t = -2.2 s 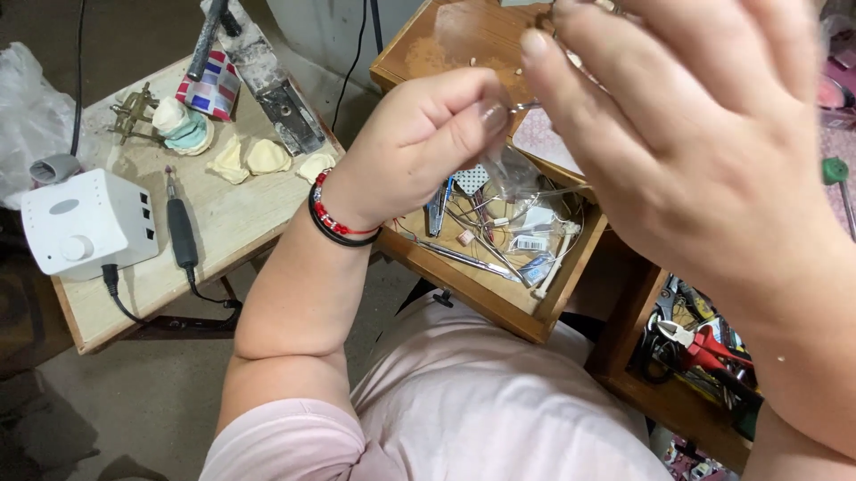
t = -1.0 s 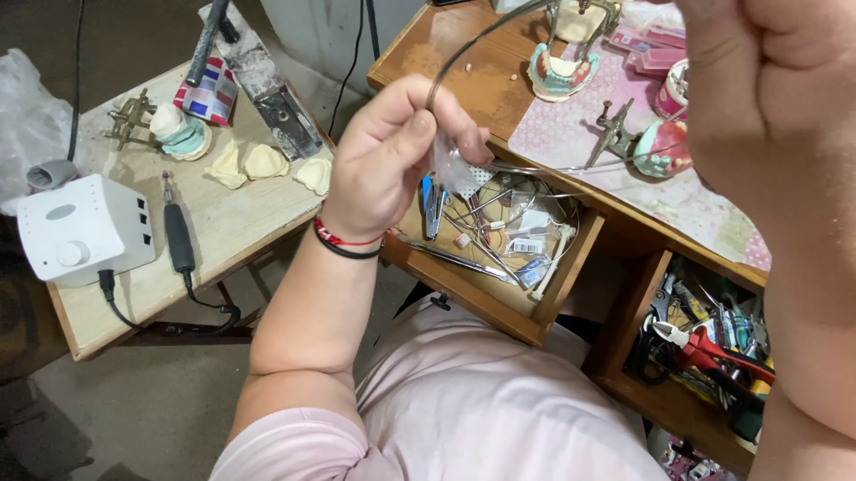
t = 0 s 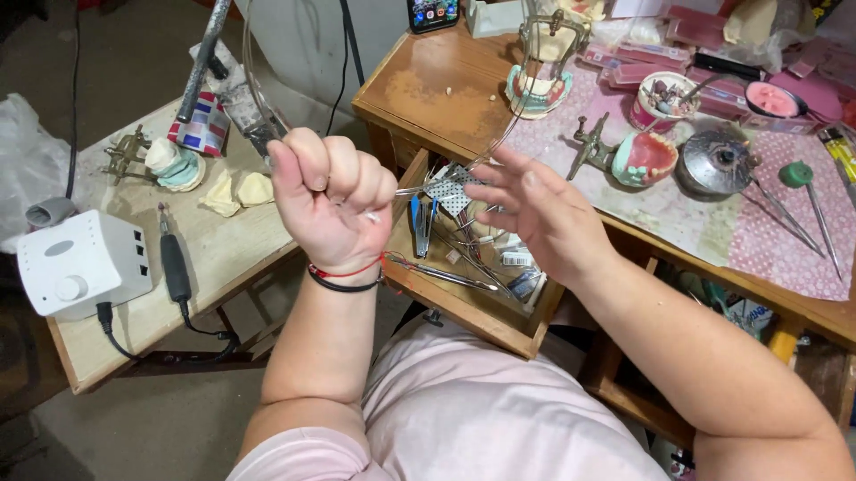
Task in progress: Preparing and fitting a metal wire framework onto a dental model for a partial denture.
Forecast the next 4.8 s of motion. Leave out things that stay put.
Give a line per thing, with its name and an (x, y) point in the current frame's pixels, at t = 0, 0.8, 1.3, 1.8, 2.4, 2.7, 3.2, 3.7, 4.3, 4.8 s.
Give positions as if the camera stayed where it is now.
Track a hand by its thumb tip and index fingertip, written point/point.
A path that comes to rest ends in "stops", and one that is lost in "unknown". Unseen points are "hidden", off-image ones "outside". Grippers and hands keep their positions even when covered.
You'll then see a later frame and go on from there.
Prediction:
coil of metal wire: (388, 87) (457, 102) (511, 128) (510, 142) (521, 165) (522, 165) (519, 143) (516, 143) (520, 137) (515, 147)
left hand: (275, 141)/(316, 184) (335, 164)/(367, 205) (409, 185)/(431, 211) (382, 149)/(414, 132) (431, 156)/(449, 112) (453, 198)/(487, 189) (426, 137)/(477, 83) (459, 90)/(411, 41) (463, 109)/(417, 60) (395, 112)/(434, 78)
right hand: (528, 179)/(494, 154) (555, 177)/(521, 145) (620, 150)/(591, 163) (619, 142)/(597, 156) (636, 148)/(620, 154) (617, 133)/(600, 138) (612, 136)/(587, 142) (621, 142)/(596, 148) (633, 155)/(608, 163) (626, 149)/(603, 156)

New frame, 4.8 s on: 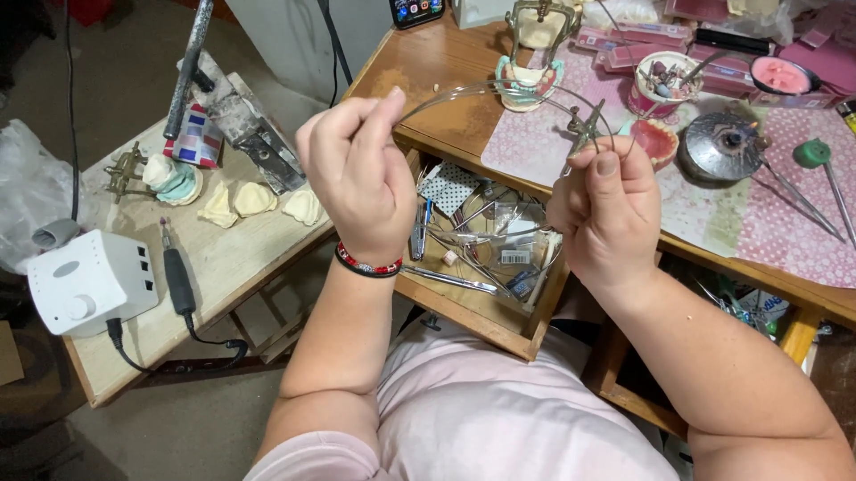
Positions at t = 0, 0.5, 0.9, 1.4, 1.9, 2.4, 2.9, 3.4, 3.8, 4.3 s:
coil of metal wire: (488, 160) (489, 148) (500, 152) (498, 141) (489, 159) (487, 159) (481, 166) (489, 167) (472, 170) (477, 177)
left hand: (361, 131)/(395, 95) (373, 131)/(360, 57) (408, 142)/(436, 137) (386, 97)/(390, 84) (385, 102)/(394, 81) (392, 82)/(414, 78) (382, 93)/(415, 62) (422, 133)/(417, 151) (453, 104)/(430, 96) (437, 102)/(436, 112)
right hand: (606, 155)/(584, 163) (602, 166)/(583, 169) (609, 132)/(586, 138) (596, 134)/(577, 149) (599, 165)/(577, 172) (588, 163)/(569, 175) (587, 176)/(566, 185) (584, 141)/(567, 158) (566, 161)/(550, 177) (553, 175)/(538, 186)

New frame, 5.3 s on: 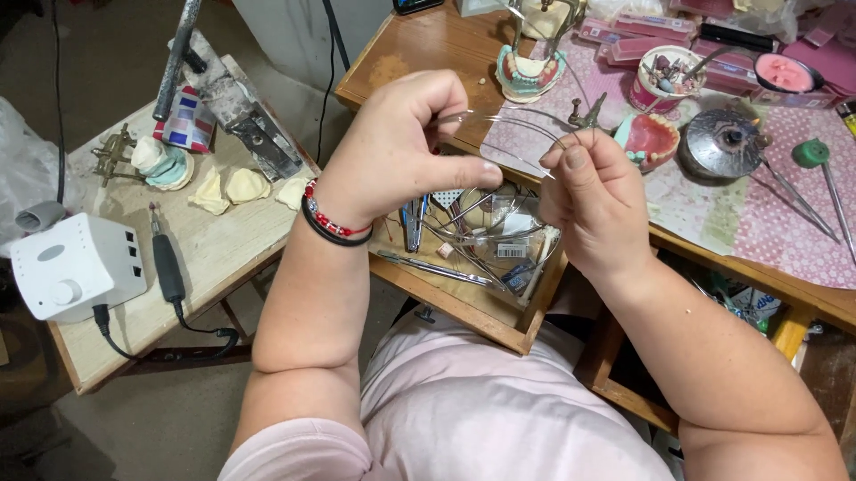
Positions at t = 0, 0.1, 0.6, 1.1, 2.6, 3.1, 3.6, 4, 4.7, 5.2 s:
coil of metal wire: (488, 167) (489, 167) (482, 153) (447, 145) (454, 150) (407, 147) (454, 173) (468, 181) stops
red-handled wire cutters: hidden hidden hidden hidden (694, 345) (712, 323) (599, 271) stops
left hand: (505, 172)/(434, 134) (490, 128)/(430, 126) (447, 121)/(412, 51) (507, 188)/(478, 126) (422, 185)/(447, 167) (466, 218)/(480, 183) (534, 252)/(560, 194) (536, 263)/(568, 216) (537, 274)/(573, 231) (535, 275)/(572, 228)
right hand: (570, 151)/(552, 166) (561, 156)/(546, 170) (609, 147)/(555, 165) (564, 190)/(531, 181) (712, 395)/(737, 368) (714, 358)/(744, 348) (638, 315)/(584, 273) (635, 310)/(582, 268) (630, 307)/(591, 291) (629, 305)/(590, 287)

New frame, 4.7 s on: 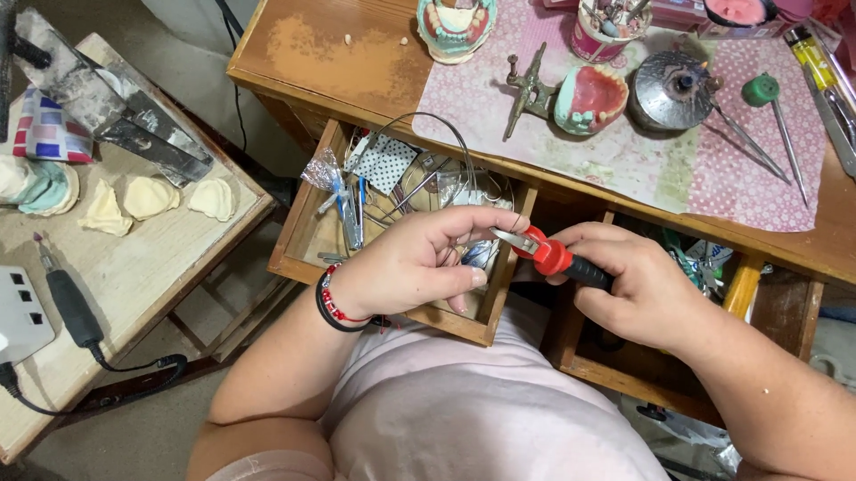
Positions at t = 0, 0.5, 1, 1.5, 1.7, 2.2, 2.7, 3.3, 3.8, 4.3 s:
coil of metal wire: (404, 180) (404, 178) (405, 179) (406, 178) (409, 147) (429, 192) (394, 211) (452, 205) (455, 193) (455, 193)
red-handled wire cutters: (551, 255) (552, 254) (554, 255) (553, 257) (549, 273) (550, 287) (706, 240) (708, 304) (657, 301) (657, 301)
wooden drawer with wires and small instruments: (401, 224) (401, 224) (401, 224) (401, 224) (401, 224) (401, 224) (401, 224) (401, 224) (410, 232) (402, 206)
wooden drawer with scissors and tools: (689, 314) (689, 314) (689, 314) (689, 314) (689, 314) (689, 314) (689, 314) (689, 314) (706, 329) (741, 323)
left hand: (487, 278)/(521, 223) (485, 280)/(520, 220) (485, 283)/(522, 221) (483, 287)/(521, 232) (500, 293)/(518, 261) (527, 293)/(524, 300) (431, 350)/(422, 348) (437, 266)/(432, 265) (395, 291)/(384, 293) (385, 248)/(378, 247)
right hand: (590, 290)/(548, 277) (589, 289)/(547, 273) (589, 289)/(551, 274) (589, 286)/(571, 264) (577, 285)/(547, 234) (559, 273)/(557, 254) (711, 254)/(708, 218) (703, 336)/(720, 301) (648, 347)/(689, 317) (654, 396)/(737, 321)

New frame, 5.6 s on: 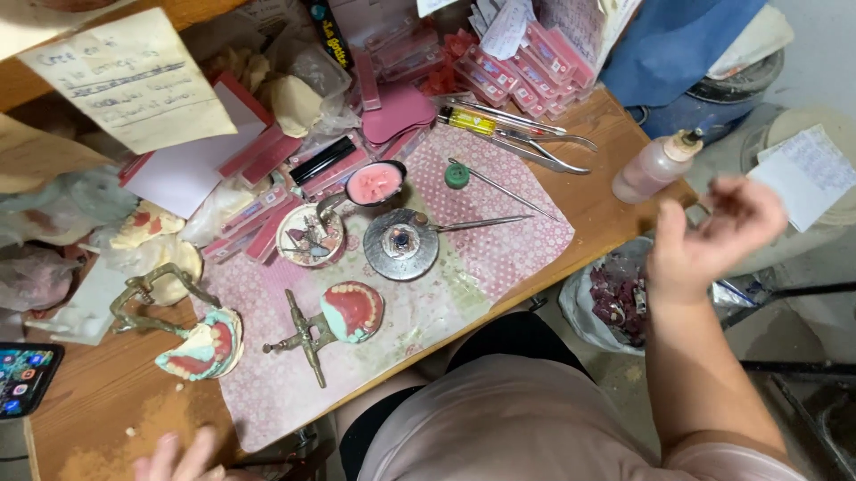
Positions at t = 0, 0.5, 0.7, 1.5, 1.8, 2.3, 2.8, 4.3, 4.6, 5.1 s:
steel pliers: (546, 147) (530, 134) (529, 135) (458, 339) (399, 394) (436, 343) (478, 299) stops
short piece of wire: hidden hidden hidden (354, 427) hidden hidden hidden (353, 372) stops
left hand: (232, 467)/(227, 470) (252, 403)/(258, 392) (243, 400)/(250, 397) (344, 464)/(356, 442) outside/(371, 459) (339, 466)/(346, 443) (354, 375)/(347, 387) (349, 372)/(342, 373) (350, 374)/(344, 375) (346, 379)/(346, 380)
right hand: (678, 206)/(737, 188) (546, 149)/(564, 153) (548, 151)/(568, 157) (449, 385)/(457, 373) (396, 436)/(396, 422) (438, 348)/(450, 334) (453, 304)/(471, 309) (384, 320)/(401, 326) (406, 312)/(399, 300) (403, 143)/(398, 143)

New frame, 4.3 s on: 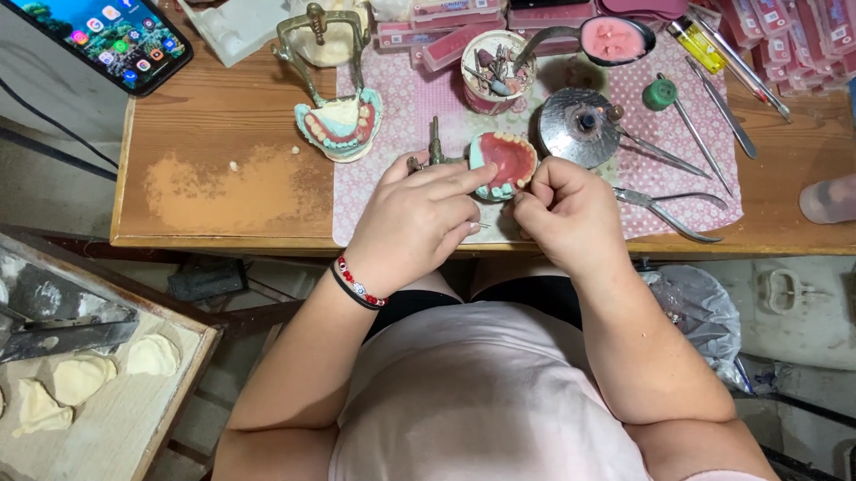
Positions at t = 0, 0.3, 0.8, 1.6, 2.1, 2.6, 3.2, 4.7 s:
steel pliers: (669, 210) (669, 210) (669, 210) (677, 213) (790, 245) (584, 268) (637, 296) (537, 335)
short piece of wire: (480, 224) (481, 227) (485, 229) hidden hidden (533, 308) (555, 318) (519, 331)
left hand: (478, 223)/(468, 221) (475, 225)/(468, 224) (474, 226)/(471, 228) (477, 228)/(474, 232) (492, 279)/(486, 288) (533, 321)/(536, 316) (515, 317)/(521, 309) (531, 353)/(524, 354)
right hand: (525, 196)/(543, 208) (578, 192)/(577, 177) (698, 6)/(694, 3) (681, 212)/(686, 204) (737, 261)/(725, 257) (559, 309)/(547, 298) (568, 318)/(565, 307) (525, 335)/(511, 336)

